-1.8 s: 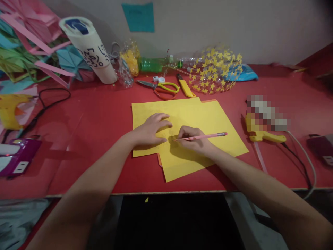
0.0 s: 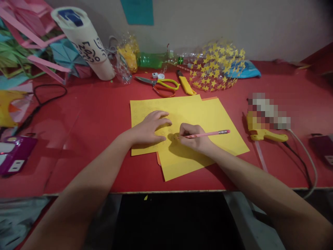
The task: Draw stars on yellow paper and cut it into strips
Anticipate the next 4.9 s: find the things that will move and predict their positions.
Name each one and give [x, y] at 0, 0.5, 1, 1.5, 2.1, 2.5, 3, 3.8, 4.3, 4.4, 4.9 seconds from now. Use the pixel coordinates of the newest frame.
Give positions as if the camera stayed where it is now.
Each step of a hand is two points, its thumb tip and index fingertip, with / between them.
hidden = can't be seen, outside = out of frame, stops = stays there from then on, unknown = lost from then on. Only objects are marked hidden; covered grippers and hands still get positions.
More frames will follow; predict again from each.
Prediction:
pink pencil: [205, 135] [206, 135] [201, 136] [198, 138] [204, 137] [206, 137] [204, 140] [202, 139] [201, 140] [202, 140] [211, 126]
right hand: [179, 139]/[184, 139] [182, 140]/[185, 140] [178, 140]/[182, 141] [176, 140]/[179, 141] [178, 138]/[183, 139] [181, 137]/[186, 139] [180, 141]/[183, 142] [178, 141]/[181, 142] [177, 142]/[182, 143] [177, 142]/[182, 143] [188, 119]/[191, 119]

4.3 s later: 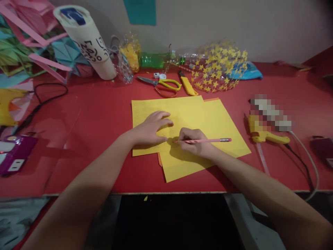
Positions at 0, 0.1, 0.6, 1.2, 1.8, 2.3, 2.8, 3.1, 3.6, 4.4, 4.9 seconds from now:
pink pencil: [203, 141] [204, 141] [213, 127] [192, 135] [205, 130] [215, 116] [200, 111] stops
yellow paper sheet with drawn stars: [168, 125] [168, 125] [168, 125] [169, 142] [165, 142] stops
left hand: [166, 139]/[172, 127] [166, 139]/[172, 127] [166, 139]/[173, 127] [167, 130]/[170, 121] [161, 122]/[167, 121] [161, 122]/[167, 120] [163, 117]/[169, 115] [164, 115]/[169, 119] stops
right hand: [179, 143]/[184, 144] [179, 142]/[184, 144] [190, 119]/[193, 119] [180, 131]/[178, 127] [189, 118]/[182, 116] [199, 114]/[200, 112] [180, 114]/[184, 113] [182, 114]/[186, 116] [182, 115]/[185, 117] [182, 113]/[185, 115] [182, 111]/[186, 115]

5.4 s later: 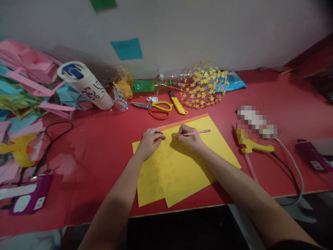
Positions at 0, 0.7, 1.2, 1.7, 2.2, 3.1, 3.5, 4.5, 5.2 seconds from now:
pink pencil: [194, 133] [195, 133] [190, 136] [189, 137] [191, 138] [190, 140] [188, 141] [195, 130] [194, 141]
left hand: [160, 137]/[165, 139] [161, 139]/[166, 140] [161, 138]/[166, 140] [161, 138]/[167, 140] [161, 138]/[166, 140] [161, 138]/[166, 140] [161, 138]/[165, 139] [165, 147]/[167, 140] [166, 148]/[169, 139]
right hand: [177, 135]/[182, 136] [177, 136]/[182, 137] [175, 136]/[178, 138] [174, 137]/[177, 139] [177, 137]/[180, 138] [176, 139]/[180, 140] [175, 140]/[178, 141] [178, 130]/[181, 134] [177, 143]/[180, 143]

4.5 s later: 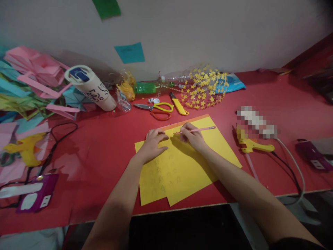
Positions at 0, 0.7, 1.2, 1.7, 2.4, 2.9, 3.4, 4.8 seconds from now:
pink pencil: [196, 130] [195, 141] [195, 141] [194, 140] [197, 139] [197, 140] [193, 142] [195, 144]
right hand: [179, 130]/[182, 134] [178, 143]/[182, 143] [179, 142]/[182, 143] [179, 139]/[182, 140] [180, 140]/[185, 141] [180, 142]/[185, 142] [177, 142]/[182, 143] [180, 143]/[183, 144]

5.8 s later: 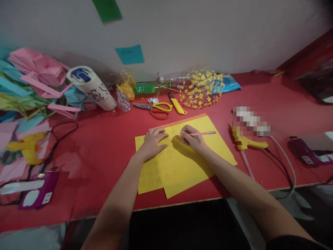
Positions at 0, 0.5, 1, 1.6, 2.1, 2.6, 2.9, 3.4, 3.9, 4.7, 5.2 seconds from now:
pink pencil: [198, 134] [192, 140] [192, 140] [192, 140] [195, 138] [195, 138] [194, 140] [190, 142] [193, 142] [194, 143] [191, 145]
right hand: [180, 133]/[183, 135] [177, 142]/[180, 143] [176, 142]/[180, 143] [177, 140]/[180, 141] [179, 141]/[182, 142] [179, 142]/[183, 142] [178, 142]/[181, 143] [175, 142]/[178, 143] [178, 142]/[181, 143] [179, 142]/[181, 144] [178, 145]/[179, 146]

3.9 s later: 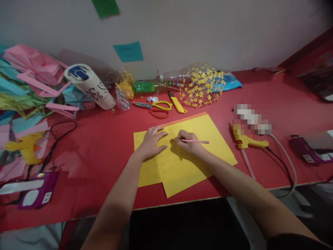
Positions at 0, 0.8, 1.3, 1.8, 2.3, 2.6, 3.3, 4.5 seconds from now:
pink pencil: [193, 141] [195, 142] [191, 144] [192, 141] [197, 133] [197, 141] stops
right hand: [178, 141]/[181, 142] [179, 141]/[182, 143] [178, 145]/[180, 145] [176, 142]/[180, 144] [178, 133]/[181, 137] [178, 142]/[179, 139] stops

